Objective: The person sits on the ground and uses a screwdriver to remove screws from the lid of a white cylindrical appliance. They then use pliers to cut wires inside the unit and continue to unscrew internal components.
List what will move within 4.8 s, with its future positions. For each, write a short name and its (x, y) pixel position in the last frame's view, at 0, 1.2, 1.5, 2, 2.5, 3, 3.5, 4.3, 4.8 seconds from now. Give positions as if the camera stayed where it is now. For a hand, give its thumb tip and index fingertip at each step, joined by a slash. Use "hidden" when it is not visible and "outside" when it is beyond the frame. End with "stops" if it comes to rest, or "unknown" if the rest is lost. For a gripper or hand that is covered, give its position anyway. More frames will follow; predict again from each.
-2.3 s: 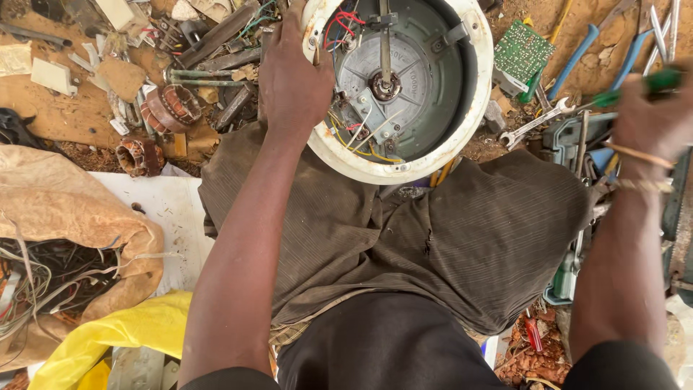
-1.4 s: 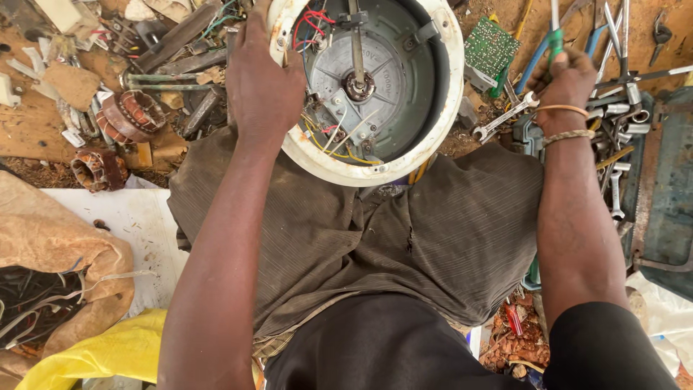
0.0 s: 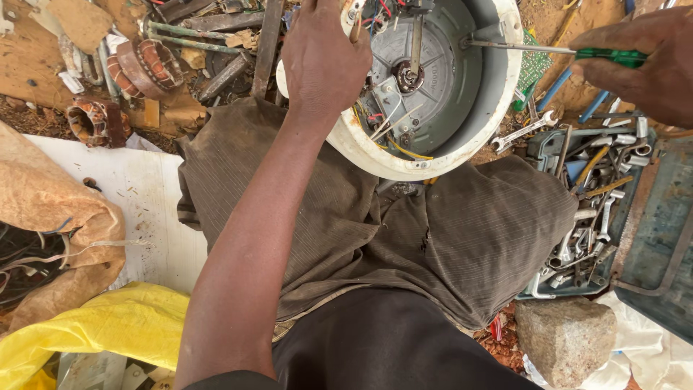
white cylindrical appliance: (406, 74) (415, 66) (417, 63) (413, 64) stops
green-handled screwdriver: (568, 51) (558, 20) (561, 21) outside outside (540, 5) outside (548, 3) outside
left hand: (359, 31)/outside (368, 45)/outside (365, 42)/outside (352, 30)/outside (352, 32)/outside (350, 28)/outside (352, 24)/outside (351, 28)/outside (343, 28)/outside
right hand: (580, 70)/(578, 45) (562, 37)/outside outside/(618, 6) outside outside (579, 11)/(576, 0) (575, 15)/outside (502, 12)/outside (481, 11)/(494, 9)

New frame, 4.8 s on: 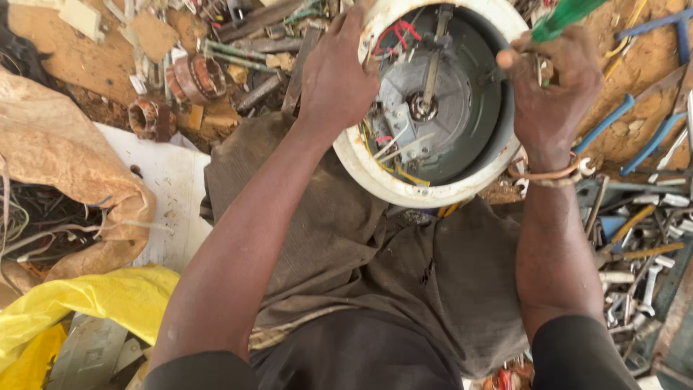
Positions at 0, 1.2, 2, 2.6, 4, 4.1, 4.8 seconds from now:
green-handled screwdriver: (538, 36) (559, 32) (570, 43) (647, 49) (465, 60) (514, 34) (484, 19)
left hand: (370, 59)/(359, 3) (469, 85)/(484, 68) (471, 88)/(482, 74) (363, 4)/(363, 3) (369, 8)/(365, 13) (372, 10)/(368, 14) (380, 11)/(375, 16)
right hand: (506, 52)/(520, 52) (520, 55)/(531, 27) (519, 52)/(532, 40) (653, 47)/(669, 14) (569, 83)/(466, 69) (637, 73)/(503, 45) (607, 25)/(494, 19)

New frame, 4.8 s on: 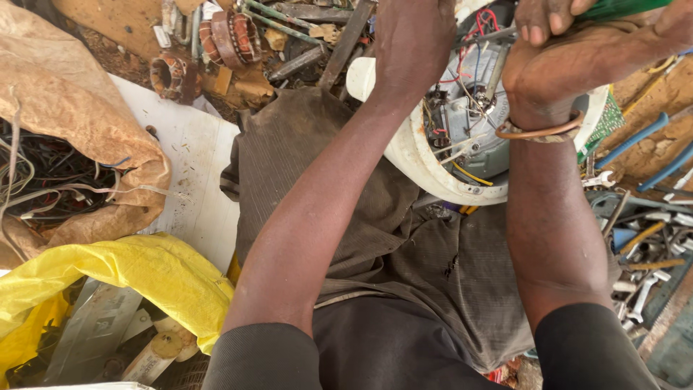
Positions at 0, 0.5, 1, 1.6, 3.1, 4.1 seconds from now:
green-handled screwdriver: (563, 17) (528, 12) (547, 20) (546, 21) (538, 6) (534, 29)
right hand: outside/(573, 19) outside/(604, 13) outside/(599, 17) outside/(594, 8) outside/(599, 4) outside/(568, 22)

